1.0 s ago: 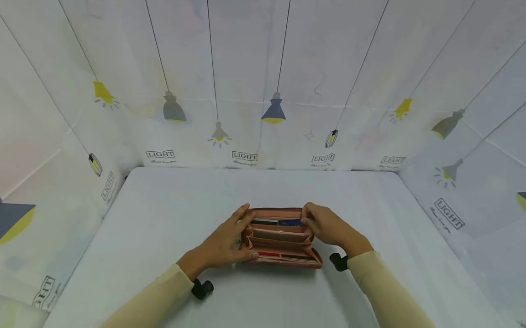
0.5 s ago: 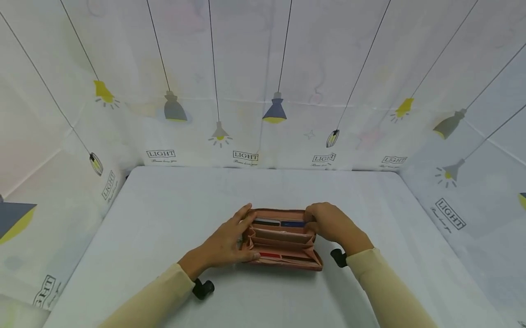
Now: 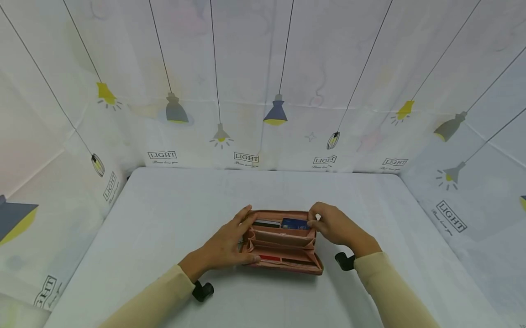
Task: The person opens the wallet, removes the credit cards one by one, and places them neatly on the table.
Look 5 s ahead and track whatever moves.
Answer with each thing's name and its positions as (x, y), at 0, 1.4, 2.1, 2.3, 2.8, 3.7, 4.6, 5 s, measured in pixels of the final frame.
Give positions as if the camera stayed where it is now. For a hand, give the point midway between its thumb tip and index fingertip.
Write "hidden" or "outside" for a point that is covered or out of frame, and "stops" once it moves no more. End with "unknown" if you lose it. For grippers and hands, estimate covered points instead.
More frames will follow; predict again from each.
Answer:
blue VIP card: (295, 224) (309, 207) (345, 198) (344, 202) stops
right hand: (316, 222) (329, 204) (362, 191) (360, 194) (357, 198) (352, 196) (303, 219) (305, 222)

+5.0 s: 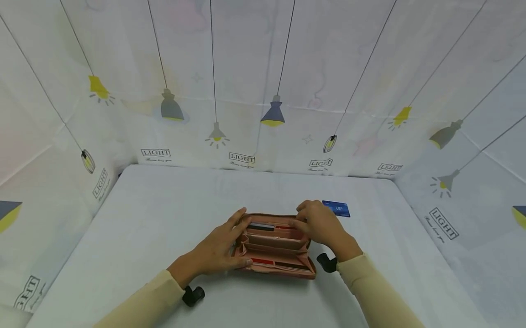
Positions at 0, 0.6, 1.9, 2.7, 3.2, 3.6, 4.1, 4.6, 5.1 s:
gold card with black stripe: hidden hidden (279, 220) (292, 216) (347, 199) (375, 202) (370, 207) stops
right hand: (299, 225) (298, 226) (294, 221) (307, 212) (359, 191) (386, 196) (381, 202) (378, 203) (377, 194)

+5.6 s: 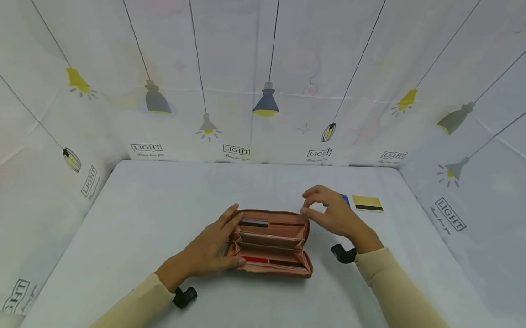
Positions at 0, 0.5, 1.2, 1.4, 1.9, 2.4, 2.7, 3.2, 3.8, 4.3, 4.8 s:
red VIP card: (286, 224) (286, 224) (283, 224) (282, 225) (282, 224) (283, 222) (284, 220) (286, 219) (318, 201) (335, 212) (340, 220)
right hand: (309, 210) (302, 224) (300, 224) (299, 225) (298, 225) (299, 218) (301, 213) (305, 212) (338, 194) (354, 202) (357, 209)

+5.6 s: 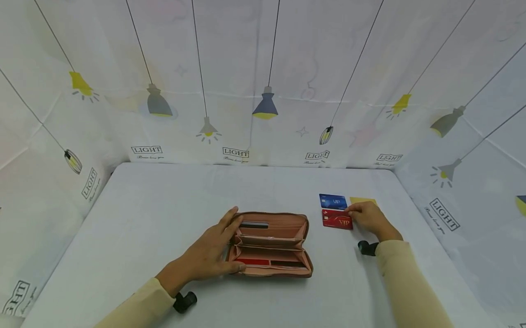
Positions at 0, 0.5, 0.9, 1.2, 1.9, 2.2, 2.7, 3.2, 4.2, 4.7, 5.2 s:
red VIP card: (337, 219) (336, 219) (325, 223) stops
right hand: (352, 212) (352, 210) (342, 205) (318, 201) (277, 225) (274, 223) stops

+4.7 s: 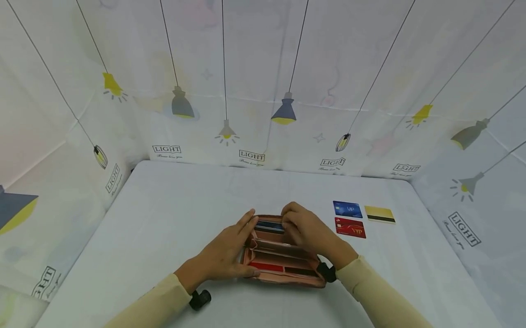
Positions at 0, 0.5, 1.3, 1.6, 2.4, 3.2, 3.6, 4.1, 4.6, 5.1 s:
blue VIP card: (270, 224) (269, 223) (268, 221) (269, 218) (282, 214) (309, 209) (333, 212) (362, 220) (382, 224) (389, 229)
right hand: (288, 225) (290, 223) (291, 221) (293, 217) (303, 207) (330, 203) (354, 206) (382, 214) (400, 220) (408, 223)

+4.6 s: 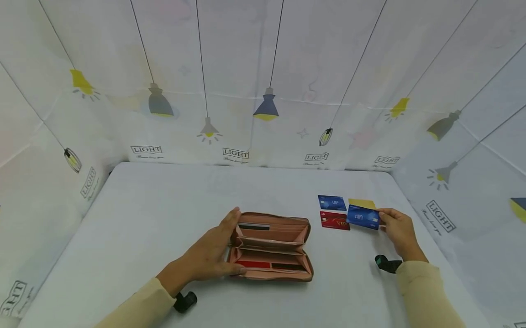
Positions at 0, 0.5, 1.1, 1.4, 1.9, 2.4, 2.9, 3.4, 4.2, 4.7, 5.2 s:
right hand: (382, 211) (390, 214) (386, 216) (386, 216) (384, 215) (368, 203) (306, 208) (276, 227) (272, 225) (273, 224) (275, 220)

